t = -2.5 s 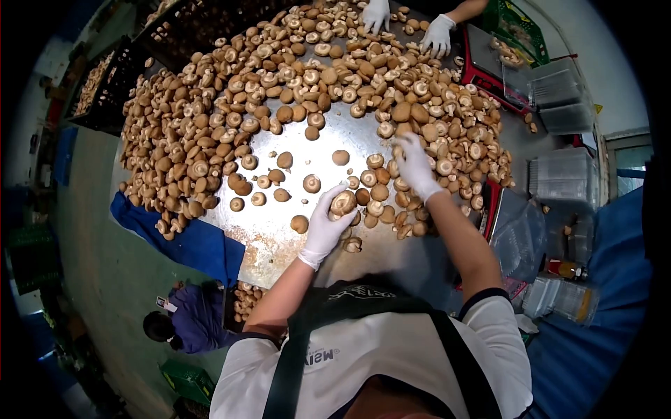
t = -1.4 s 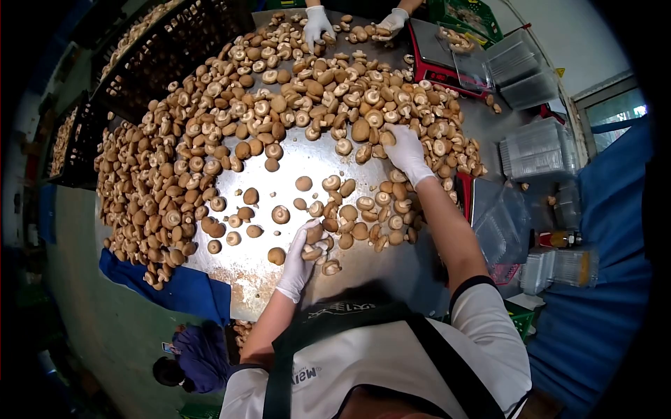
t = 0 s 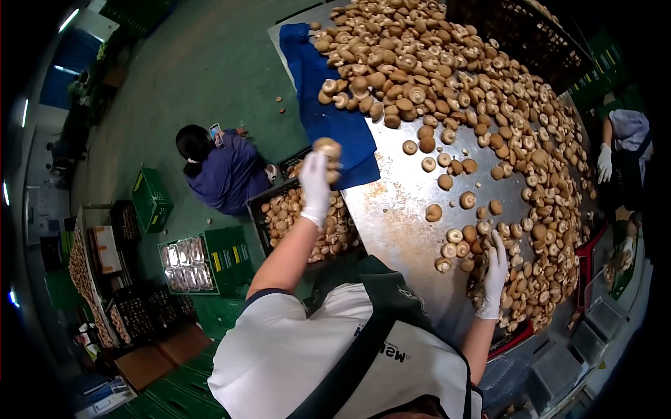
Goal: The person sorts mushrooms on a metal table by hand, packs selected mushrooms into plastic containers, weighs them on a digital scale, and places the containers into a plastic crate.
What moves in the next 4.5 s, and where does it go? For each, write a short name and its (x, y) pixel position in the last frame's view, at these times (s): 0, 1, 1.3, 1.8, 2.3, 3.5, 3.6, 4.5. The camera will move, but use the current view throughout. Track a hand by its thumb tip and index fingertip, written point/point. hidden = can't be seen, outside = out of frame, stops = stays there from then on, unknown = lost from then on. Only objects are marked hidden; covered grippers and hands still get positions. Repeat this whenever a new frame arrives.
handful of brown mushrooms: hidden hidden (504, 205) (483, 184) (446, 202) (432, 183) (433, 186) (435, 189)
left hand: (324, 151)/(332, 155) (475, 184)/(475, 180) (512, 210)/(516, 206) (487, 181)/(491, 177) (449, 188)/(458, 189) (433, 168)/(437, 181) (434, 170)/(445, 183) (436, 173)/(450, 188)
right hand: (491, 246)/(492, 231) (511, 228)/(512, 226) (548, 141)/(546, 136) (519, 179)/(521, 167) (495, 182)/(498, 174) (467, 122)/(464, 103) (469, 125)/(465, 112) (468, 129)/(469, 117)

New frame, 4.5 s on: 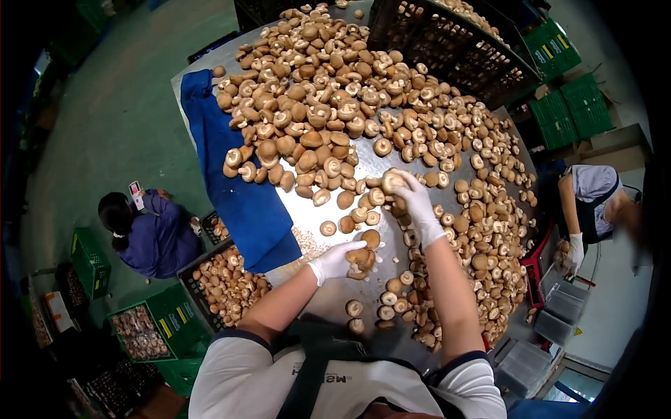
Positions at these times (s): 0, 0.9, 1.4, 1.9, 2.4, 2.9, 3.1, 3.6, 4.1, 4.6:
handful of brown mushrooms: (362, 257) (364, 257) (363, 257) (364, 256) (362, 255) (365, 255) (364, 255) (399, 302) (442, 371) (474, 398)
handful of brown mushrooms: (394, 184) (422, 170) (380, 153) (387, 175) (431, 203) (395, 162) (418, 190) (430, 310) (450, 377) (463, 404)
left hand: (361, 240)/(378, 251) (363, 243)/(373, 248) (364, 243)/(377, 249) (362, 240)/(377, 248) (358, 239)/(375, 243) (364, 238)/(375, 248) (364, 237)/(374, 247) (401, 293)/(410, 297) (450, 369)/(452, 364) (471, 403)/(481, 395)
right hand: (394, 188)/(394, 170) (419, 165)/(424, 149) (374, 157)/(379, 145) (387, 182)/(389, 171) (436, 210)/(432, 196) (399, 154)/(394, 149) (433, 191)/(417, 180) (451, 333)/(446, 314) (466, 409)/(470, 389) outside/(475, 414)

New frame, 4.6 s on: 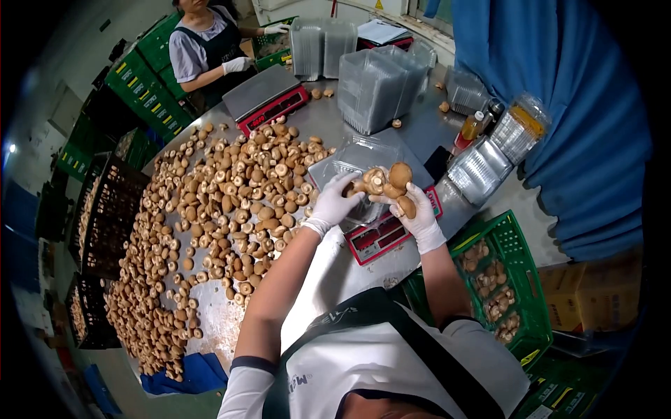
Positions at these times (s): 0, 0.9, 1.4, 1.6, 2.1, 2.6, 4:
handful of brown mushrooms: (391, 186) (352, 192) (365, 177) stops
brown mushroom: hidden (247, 387) (260, 411) (243, 405) hidden hidden hidden
left hand: (360, 193)/(356, 175) (236, 390)/(239, 384) (252, 416)/(256, 412) (235, 411)/(238, 405) (242, 336)/(228, 332) (265, 283)/(252, 270) (205, 296)/(194, 294)
right hand: (409, 181)/(387, 176) (350, 205)/(339, 181) (338, 181)/(329, 166) (304, 208)/(291, 196) (353, 205)/(344, 194) (258, 236)/(254, 221) (275, 238)/(273, 232)

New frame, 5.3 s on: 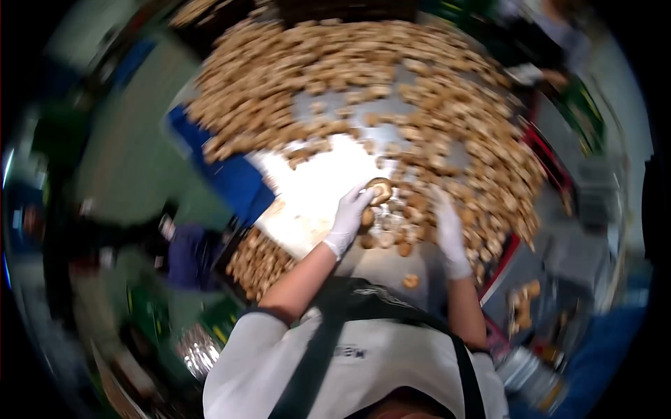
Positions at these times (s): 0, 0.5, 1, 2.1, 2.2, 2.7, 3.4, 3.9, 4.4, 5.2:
handful of brown mushrooms: (377, 193) (217, 221) hidden hidden hidden hidden hidden hidden hidden hidden
handful of brown mushrooms: hidden hidden hidden (357, 202) (357, 201) (379, 200) (367, 217) (365, 219) (371, 224) (501, 267)
handful of brown mushrooms: hidden hidden hidden hidden hidden hidden hidden (435, 142) (401, 127) (525, 309)
left hand: (371, 189)/(373, 182) (216, 217)/(214, 214) (371, 224)/(369, 209) (357, 169)/(374, 172) (354, 169)/(372, 173) (390, 195)/(391, 185) (367, 183)/(384, 194) (374, 214)/(375, 207) (379, 222)/(377, 207) (520, 295)/(530, 278)
right hand: (435, 202)/(430, 187) (436, 223)/(436, 210) (489, 192)/(491, 184) (418, 124)/(426, 109) (428, 145)/(435, 129) (468, 193)/(469, 183) (381, 200)/(381, 184) (446, 139)/(431, 137) (393, 122)/(393, 122) (536, 307)/(542, 292)

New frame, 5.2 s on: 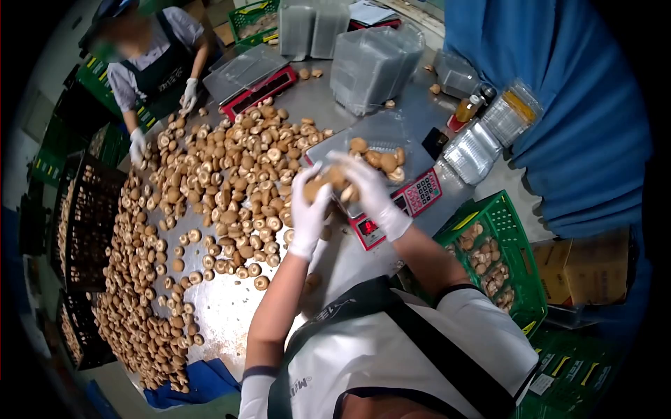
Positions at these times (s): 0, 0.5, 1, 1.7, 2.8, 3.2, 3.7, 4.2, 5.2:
clear plastic clamshell container: (375, 155) (379, 160) (367, 157) (367, 157) (367, 157) (367, 157) (367, 157) (374, 165) (378, 174)
handful of brown mushrooms: (317, 189) (365, 169) (365, 169) (365, 169) (365, 169) (365, 169) (365, 169) hidden hidden
left hand: (328, 188)/(316, 169) (387, 177)/(372, 136) (285, 291)/(269, 280) (297, 280)/(288, 264) (332, 221)/(329, 206) (316, 238)/(314, 226) (336, 191)/(332, 183) (348, 180)/(350, 185) (303, 201)/(310, 196)
right hand: (345, 169)/(332, 157) (419, 143)/(416, 128) (453, 177)/(446, 168) (388, 152)/(391, 142) (405, 139)/(404, 129) (403, 153)/(402, 151) (428, 125)/(427, 119) (417, 165)/(415, 153) (455, 195)/(449, 187)

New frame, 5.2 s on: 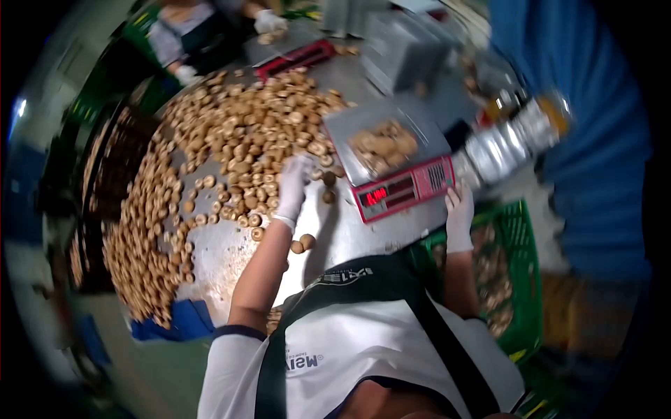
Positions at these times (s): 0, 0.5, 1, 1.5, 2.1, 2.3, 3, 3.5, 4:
clear plastic clamshell container: (384, 147) (436, 174) (500, 337) hidden hidden hidden hidden hidden hidden
clear plastic clamshell container: hidden hidden hidden hidden (409, 44) (414, 43) (421, 106) (411, 133) (411, 133)
brown mushroom: hidden hidden hidden (279, 266) (279, 266) (279, 266) (279, 266) (281, 259) (269, 222)
left hand: (304, 159)/(314, 156) (419, 168)/(410, 149) (415, 208)/(425, 197) (395, 249)/(397, 239) (315, 255)/(311, 243) (308, 259)/(305, 250) (307, 256)/(301, 244) (299, 264)/(269, 246) (277, 215)/(249, 200)
right hand: (466, 189)/(463, 181) (443, 204)/(441, 196) (501, 353)/(501, 345) (534, 273)/(538, 271) (390, 36)/(396, 44) (397, 36)/(401, 43) (421, 123)/(420, 122) (353, 237)/(342, 217) (295, 136)/(294, 142)

